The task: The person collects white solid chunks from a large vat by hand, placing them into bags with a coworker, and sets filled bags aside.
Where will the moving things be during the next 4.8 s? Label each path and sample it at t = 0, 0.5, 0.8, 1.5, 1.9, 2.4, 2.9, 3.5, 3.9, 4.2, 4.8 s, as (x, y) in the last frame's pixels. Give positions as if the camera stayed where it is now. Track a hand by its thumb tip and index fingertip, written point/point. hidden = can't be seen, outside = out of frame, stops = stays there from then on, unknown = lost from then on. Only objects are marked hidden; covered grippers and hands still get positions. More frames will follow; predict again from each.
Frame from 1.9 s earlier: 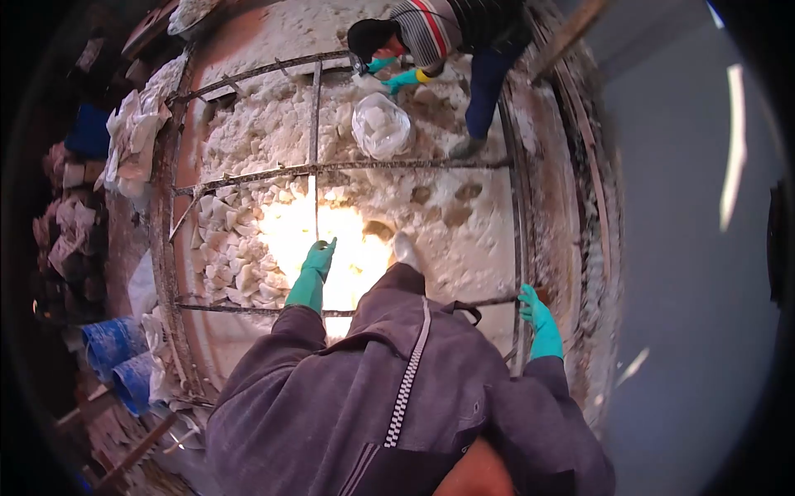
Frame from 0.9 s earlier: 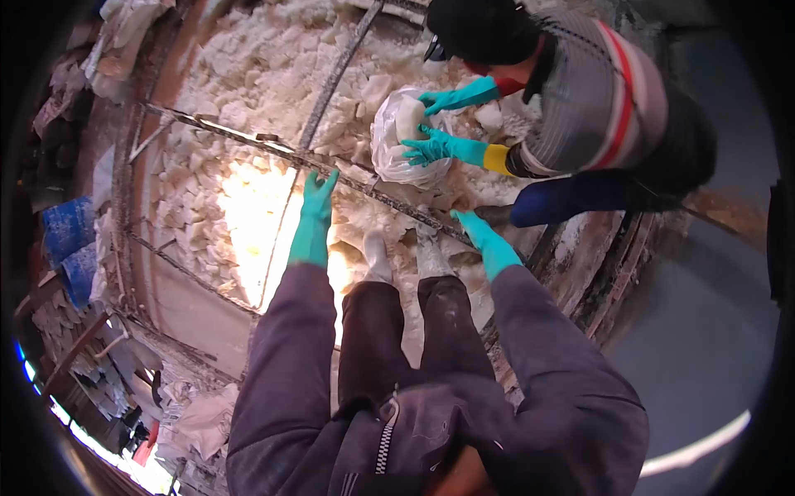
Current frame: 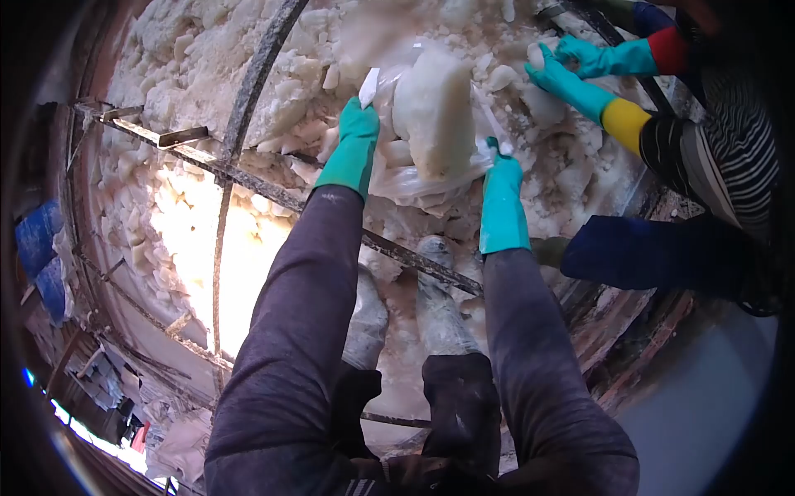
white woven sack: (431, 124) (493, 143) (566, 173) (367, 322) (441, 276) hidden hidden (530, 437) (573, 443) (533, 406) (442, 374)
left hand: (369, 100)/(365, 100) (371, 101)/(372, 103) (382, 100)/(379, 102) (352, 94)/(366, 91) (366, 143)/(382, 146) (218, 91)/(260, 98) (295, 85)/(321, 104) (296, 56)/(338, 85) (302, 49)/(343, 98) (339, 144)/(362, 177) (338, 173)/(359, 178)
right hand: (494, 144)/(490, 149) (574, 173)/(561, 156) (619, 209)/(605, 189) (592, 217)/(561, 198) (574, 232)/(548, 213) (672, 342)/(617, 300) (605, 307)/(571, 288) (557, 305)/(543, 292) (526, 306)/(523, 296) (512, 290)/(515, 286) (505, 294)/(503, 284)

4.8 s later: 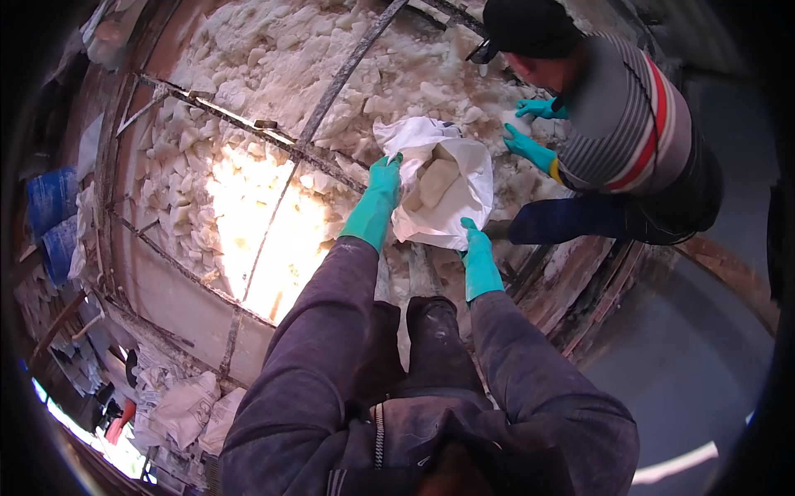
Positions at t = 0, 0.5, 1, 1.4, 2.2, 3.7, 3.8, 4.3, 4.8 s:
left hand: (398, 153)/(403, 157) (403, 142)/(408, 146) (403, 156)/(408, 158) (396, 159)/(399, 165) (398, 185)/(394, 180) (405, 173)/(406, 182) (406, 170)/(408, 179) (406, 180)/(409, 184) (405, 177)/(407, 184)
right hand: (463, 223)/(462, 219) (460, 226)/(461, 225) (461, 224)/(466, 231) (455, 230)/(458, 237) (446, 196)/(444, 198) (462, 222)/(460, 238) stops

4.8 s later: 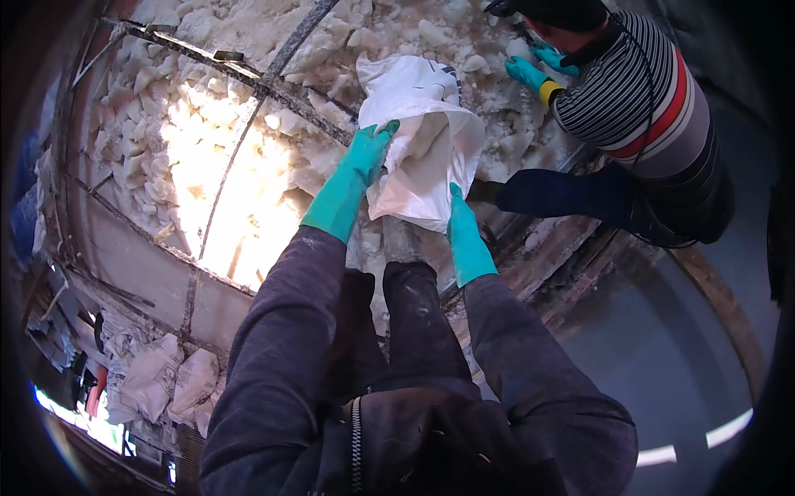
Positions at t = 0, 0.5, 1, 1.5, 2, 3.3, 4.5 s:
left hand: (396, 126)/(397, 134) (400, 84)/(400, 88) (396, 99)/(396, 101) (395, 97)/(396, 97) (392, 102)/(394, 104) (407, 137)/(401, 138) (408, 68)/(404, 76)

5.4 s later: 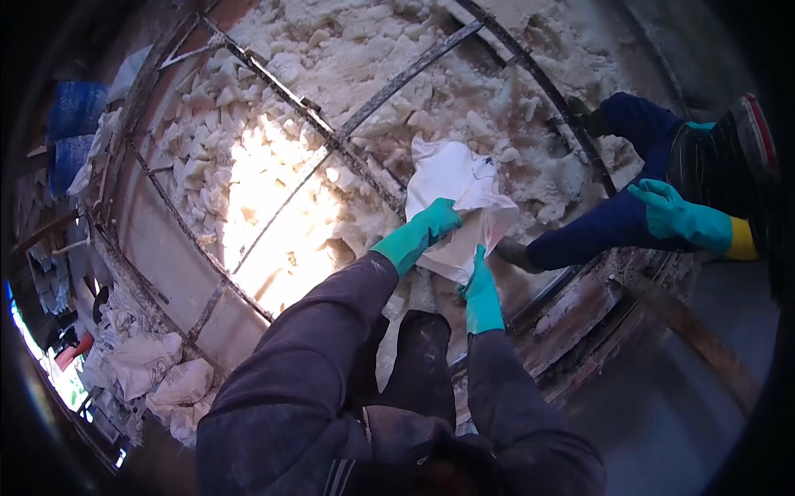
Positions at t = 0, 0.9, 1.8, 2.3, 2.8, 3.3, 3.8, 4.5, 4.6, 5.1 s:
white woven sack: (460, 205) (446, 382) (185, 446) (226, 391) (227, 388) (225, 376) (226, 379) (227, 385) (228, 386) (223, 394)
left hand: (461, 223)/(459, 215) (423, 452)/(419, 441) (203, 469)/(197, 461) (235, 414)/(235, 412) (245, 409)/(246, 405) (244, 402)/(244, 401) (241, 406)/(241, 405) (234, 407)/(240, 402) (234, 408)/(241, 403) (224, 409)/(229, 411)
right hand: (481, 245)/(465, 246) (567, 377)/(548, 346) (173, 432)/(179, 422) (220, 366)/(227, 358) (234, 374)/(229, 361) (232, 359)/(239, 352) (232, 362)/(237, 358) (226, 372)/(237, 373) (225, 372)/(236, 373) (221, 380)/(234, 380)

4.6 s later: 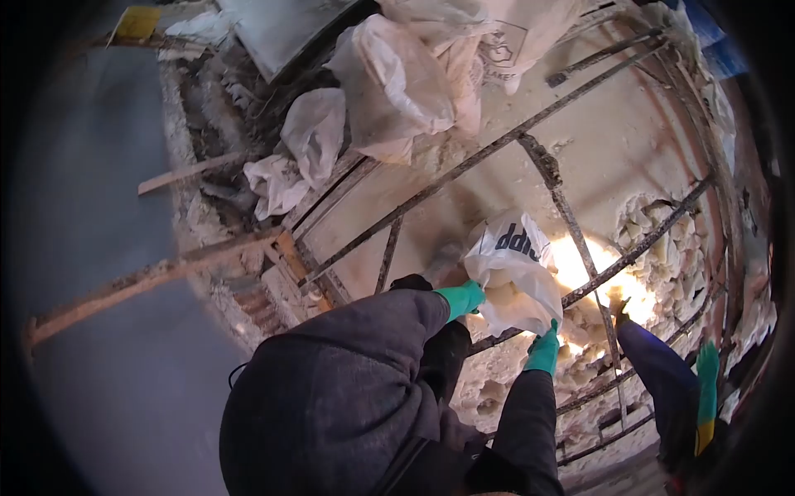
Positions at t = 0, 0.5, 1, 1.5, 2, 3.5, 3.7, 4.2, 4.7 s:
white woven sack: (513, 275) (517, 285) (519, 281) (502, 277) (478, 275) (255, 138) (266, 130) (252, 134) (271, 170)
left hand: (494, 299)/(487, 293) (485, 266)/(457, 243) (464, 299)/(458, 286) (454, 295)/(442, 302) (447, 294)/(445, 293) (305, 180)/(317, 181) (302, 174)/(310, 171) (289, 162)/(300, 160) (253, 146)/(258, 138)
right hand: (554, 318)/(543, 323) (553, 321)/(543, 331) (551, 332)/(547, 340) (568, 310)/(567, 302) (540, 285)/(540, 282) (282, 96)/(284, 102) (308, 40)/(304, 40) (590, 317)/(585, 319) (505, 399)/(497, 399)

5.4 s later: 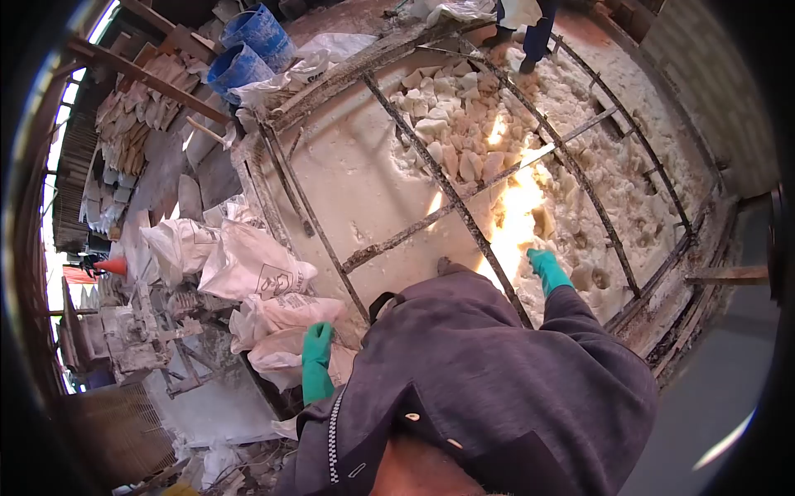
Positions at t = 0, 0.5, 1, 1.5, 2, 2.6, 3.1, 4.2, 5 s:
left hand: (327, 325)/(329, 325) (320, 308)/(321, 314) (323, 161)/(319, 166) (252, 152)/(252, 159) (270, 110)/(271, 117) (296, 65)/(293, 74) (397, 28)/(399, 39) (419, 129)/(420, 133) (433, 122)/(431, 127)
right hand: (528, 250)/(531, 256) (544, 243)/(546, 243) (495, 301)/(487, 311) (443, 139)/(445, 147) (412, 138)/(408, 147) (409, 99)/(418, 109) (424, 105)/(430, 114) (430, 138)/(433, 135) (441, 127)/(445, 133)

